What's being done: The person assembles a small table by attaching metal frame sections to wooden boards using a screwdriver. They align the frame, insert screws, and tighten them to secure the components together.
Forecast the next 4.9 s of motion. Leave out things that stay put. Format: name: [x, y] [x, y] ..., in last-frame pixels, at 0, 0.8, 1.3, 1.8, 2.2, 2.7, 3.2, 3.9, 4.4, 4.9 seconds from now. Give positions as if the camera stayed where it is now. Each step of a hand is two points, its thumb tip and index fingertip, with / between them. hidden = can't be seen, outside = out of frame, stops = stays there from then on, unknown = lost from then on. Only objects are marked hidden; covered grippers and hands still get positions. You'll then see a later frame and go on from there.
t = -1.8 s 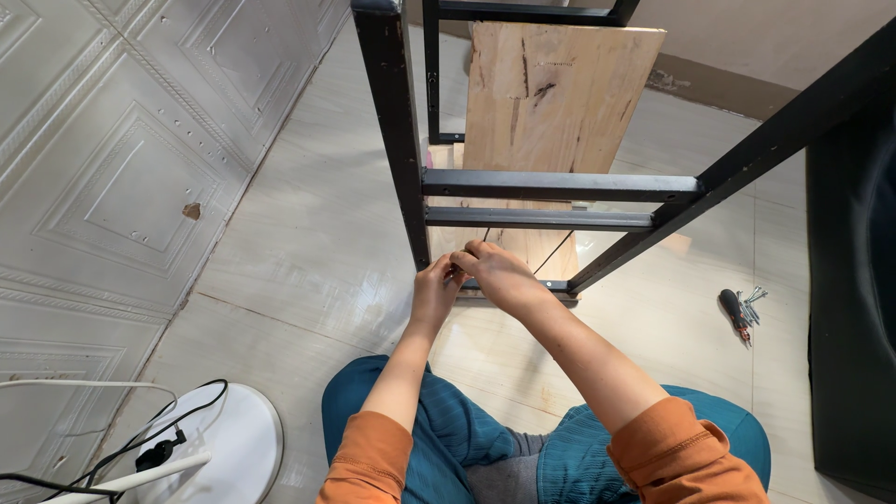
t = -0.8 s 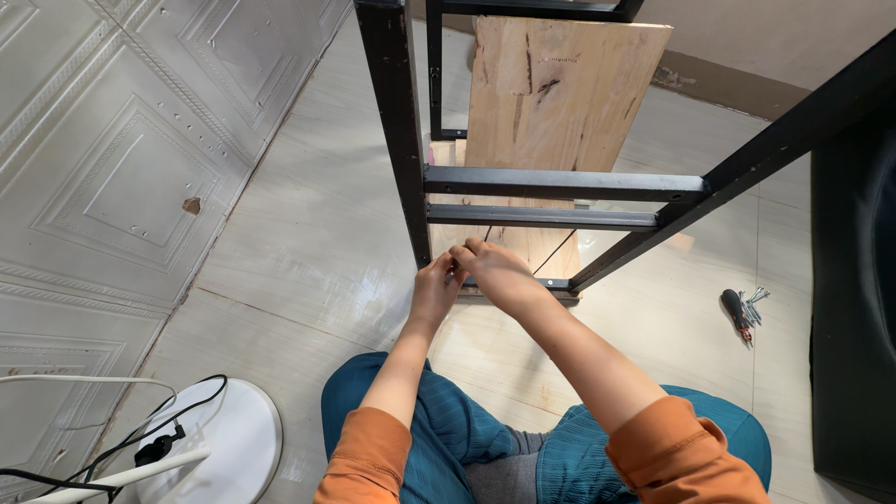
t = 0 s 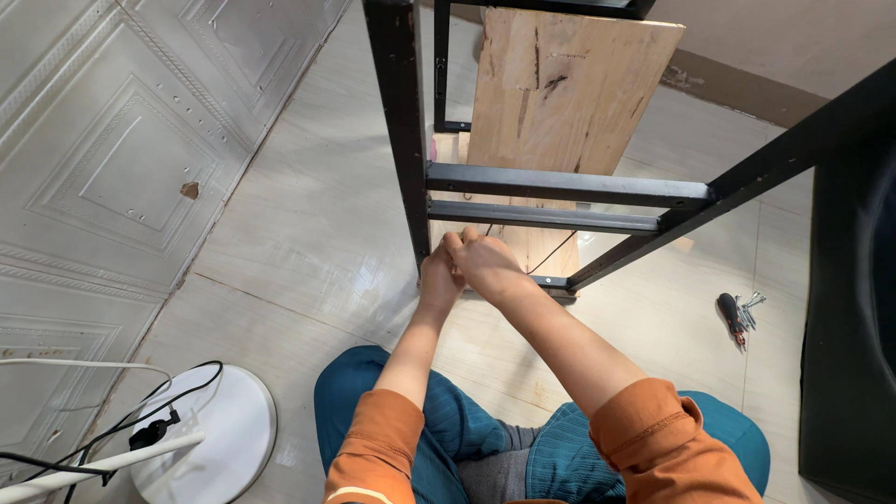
black metal table frame with wooden top: [540, 207] [540, 207] [540, 207] [504, 185] [509, 185] [477, 185] [450, 180] [454, 183] [489, 183] [489, 183]
square wooden board: [560, 109] [560, 109] [560, 109] [560, 109] [560, 109] [560, 109] [560, 109] [568, 153] [648, 235] [782, 269]
yellow-handled screwdriver: [456, 269] [545, 282] [657, 304] [644, 290] stops
left hand: [466, 254]/[460, 252] [546, 295]/[539, 272] [557, 271]/[553, 253] [486, 275]/[456, 273] [426, 256]/[393, 248] [402, 233]/[367, 215] [408, 241]/[397, 225] [493, 277]/[479, 274] [528, 280]/[544, 273] [674, 260]/[674, 247]
right hand: [466, 266]/[456, 242] [544, 297]/[540, 273] [674, 274]/[680, 268] [591, 277]/[605, 238] [551, 278]/[556, 263] [506, 302]/[514, 293] [441, 297]/[447, 284] [598, 194]/[598, 184] [720, 299]/[722, 287] [814, 335]/[813, 322]

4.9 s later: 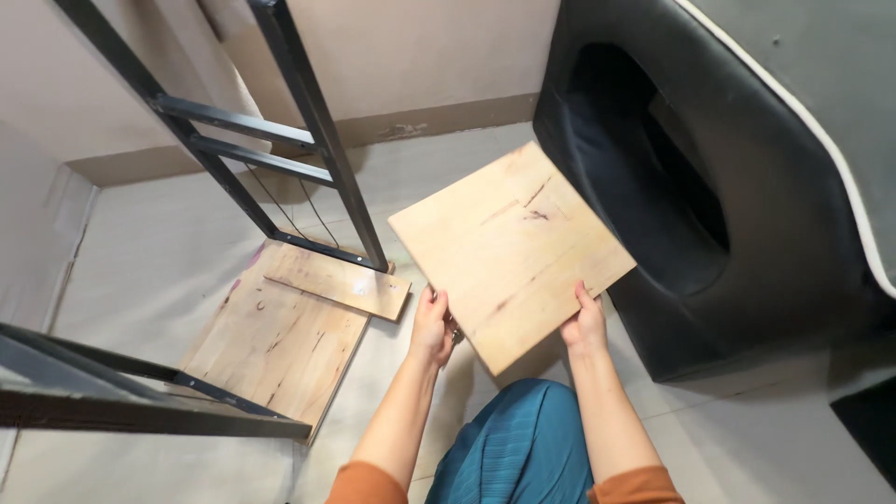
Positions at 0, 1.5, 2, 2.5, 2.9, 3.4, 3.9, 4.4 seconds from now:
square wooden board: [512, 255] [450, 231] stops
narrow wooden plank: [337, 281] [337, 281] [336, 293] [283, 319] [283, 338] [280, 322] [286, 307] [257, 336]
left hand: [442, 292]/[445, 278] [400, 359]/[389, 349] [370, 368]/[363, 358] [324, 353]/[321, 337] [309, 372]/[294, 365] [288, 371]/[276, 346] [260, 381]/[283, 354] [294, 434]/[310, 423]
right hand: [579, 283]/[579, 269] [428, 277]/[432, 277] [397, 303]/[395, 299] [379, 373]/[370, 398] [344, 355]/[338, 345] [328, 333]/[327, 312] [337, 314]/[325, 310] [313, 330]/[271, 358]

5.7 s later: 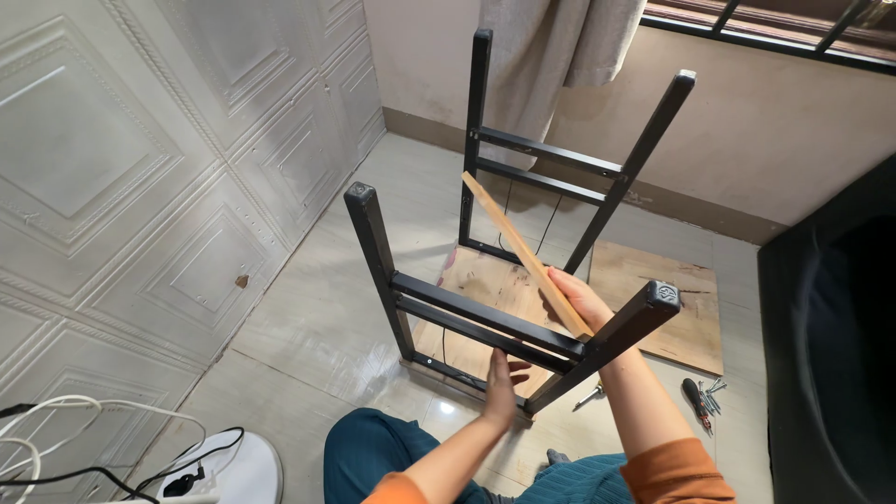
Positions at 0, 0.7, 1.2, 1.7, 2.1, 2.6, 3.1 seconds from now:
narrow wooden plank: [525, 255] [523, 212] [479, 200] [449, 194] [454, 185] [473, 182] [470, 197]
left hand: [498, 349]/[512, 344] [527, 305]/[519, 249] [463, 253]/[452, 233] [436, 242]/[428, 228] [438, 239]/[428, 220] [421, 256]/[414, 232] [382, 239]/[423, 242]
right hand: [550, 272]/[526, 274] [538, 221]/[548, 207] [609, 210]/[568, 210] [505, 204]/[518, 175] [456, 185]/[470, 192] [466, 180]/[481, 172] [468, 186]/[482, 178]

